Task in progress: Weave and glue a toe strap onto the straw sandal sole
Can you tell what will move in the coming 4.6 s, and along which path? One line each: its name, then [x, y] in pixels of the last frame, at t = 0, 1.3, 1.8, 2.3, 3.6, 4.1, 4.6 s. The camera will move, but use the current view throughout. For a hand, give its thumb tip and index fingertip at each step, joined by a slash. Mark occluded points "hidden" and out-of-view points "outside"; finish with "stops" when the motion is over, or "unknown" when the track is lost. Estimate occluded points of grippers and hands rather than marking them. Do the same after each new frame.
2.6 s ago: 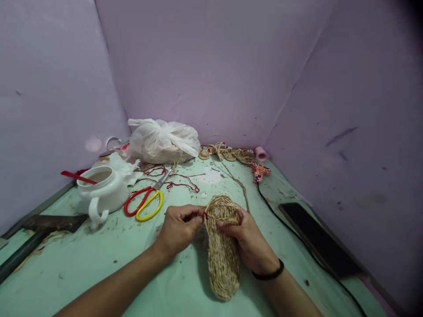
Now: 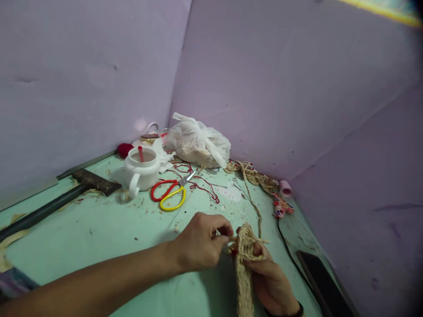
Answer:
woven straw sandal sole: [245, 272] [243, 278] [241, 278] [245, 286] [237, 289] [232, 284] [231, 278]
left hand: [224, 238]/[234, 245] [218, 232]/[219, 226] [223, 228]/[222, 220] [227, 245]/[226, 240] [225, 255]/[233, 263] [220, 263]/[221, 268] [213, 254]/[214, 260]
right hand: [246, 261]/[242, 241] [238, 260]/[235, 229] [236, 249]/[237, 230] [237, 261]/[240, 238] [244, 259]/[238, 257] [238, 265]/[235, 261] [234, 261]/[228, 257]

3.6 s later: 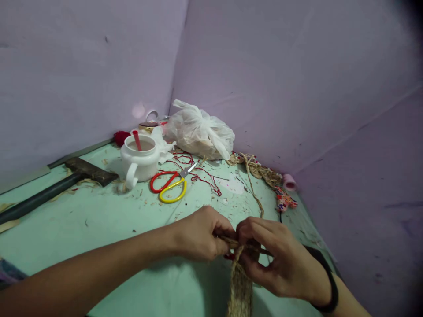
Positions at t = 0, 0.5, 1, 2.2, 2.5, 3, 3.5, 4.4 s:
woven straw sandal sole: [241, 286] [235, 281] [233, 274] [230, 254] [230, 256] [231, 260] [234, 254] [232, 254]
left hand: [228, 250]/[236, 259] [223, 259]/[223, 264] [215, 249]/[215, 255] [225, 214]/[220, 210] [223, 216]/[219, 212] [220, 218]/[222, 219] [228, 217]/[230, 217] [229, 213]/[225, 213]
right hand: [248, 255]/[242, 253] [241, 261]/[239, 258] [236, 256]/[230, 252] [246, 225]/[241, 215] [246, 226]/[240, 214] [244, 227]/[240, 216] [247, 225]/[244, 214] [254, 238]/[254, 240]

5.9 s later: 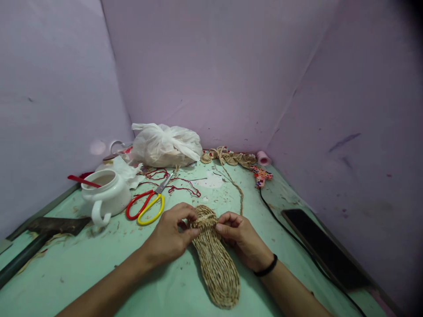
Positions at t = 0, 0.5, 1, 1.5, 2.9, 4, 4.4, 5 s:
woven straw sandal sole: [215, 258] [214, 257] [215, 257] [215, 256] [209, 253] [210, 250] stops
left hand: [198, 229]/[199, 226] [198, 228]/[198, 228] [197, 230]/[201, 217] [195, 228]/[198, 222] [194, 227]/[200, 221] [190, 231]/[203, 204] [195, 231]/[200, 206] [188, 230]/[198, 220]
right hand: [215, 228]/[220, 225] [214, 228]/[221, 226] [214, 230]/[222, 228] [216, 228]/[223, 227] [216, 228]/[222, 226] [216, 223]/[223, 222] [219, 222]/[227, 220] [218, 222]/[226, 221]

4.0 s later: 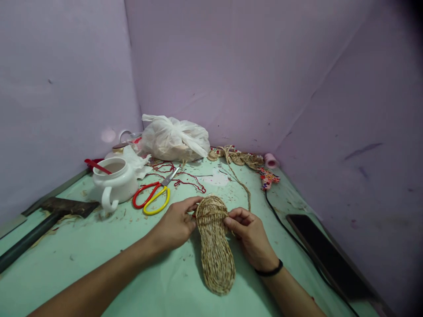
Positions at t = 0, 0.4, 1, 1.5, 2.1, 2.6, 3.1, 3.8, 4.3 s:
left hand: [196, 225]/[210, 200] [200, 225]/[207, 201] [194, 223]/[205, 215] [198, 222]/[203, 207] [205, 214]/[209, 211] [206, 215]/[207, 212] [206, 216]/[203, 213] [203, 217]/[202, 214] [200, 216]/[203, 214]

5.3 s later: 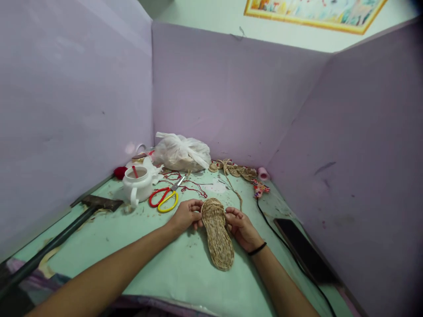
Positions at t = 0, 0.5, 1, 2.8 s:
woven straw sandal sole: [217, 234] [218, 234] [216, 233] [215, 211]
left hand: [204, 217]/[206, 207] [207, 216]/[208, 205] [206, 214]/[205, 205] [208, 202]/[203, 202]
right hand: [225, 217]/[228, 211] [226, 217]/[229, 212] [226, 216]/[228, 214] [228, 208]/[225, 213]

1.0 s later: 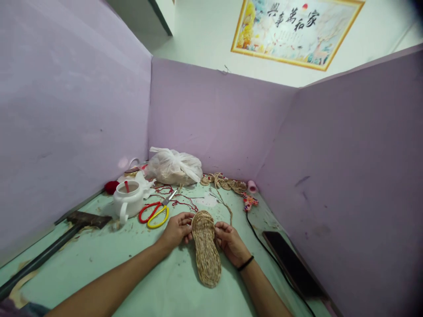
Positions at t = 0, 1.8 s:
woven straw sandal sole: [206, 248] [205, 225]
left hand: [196, 228]/[196, 219] [199, 216]/[194, 217]
right hand: [215, 230]/[218, 228] [218, 222]/[216, 227]

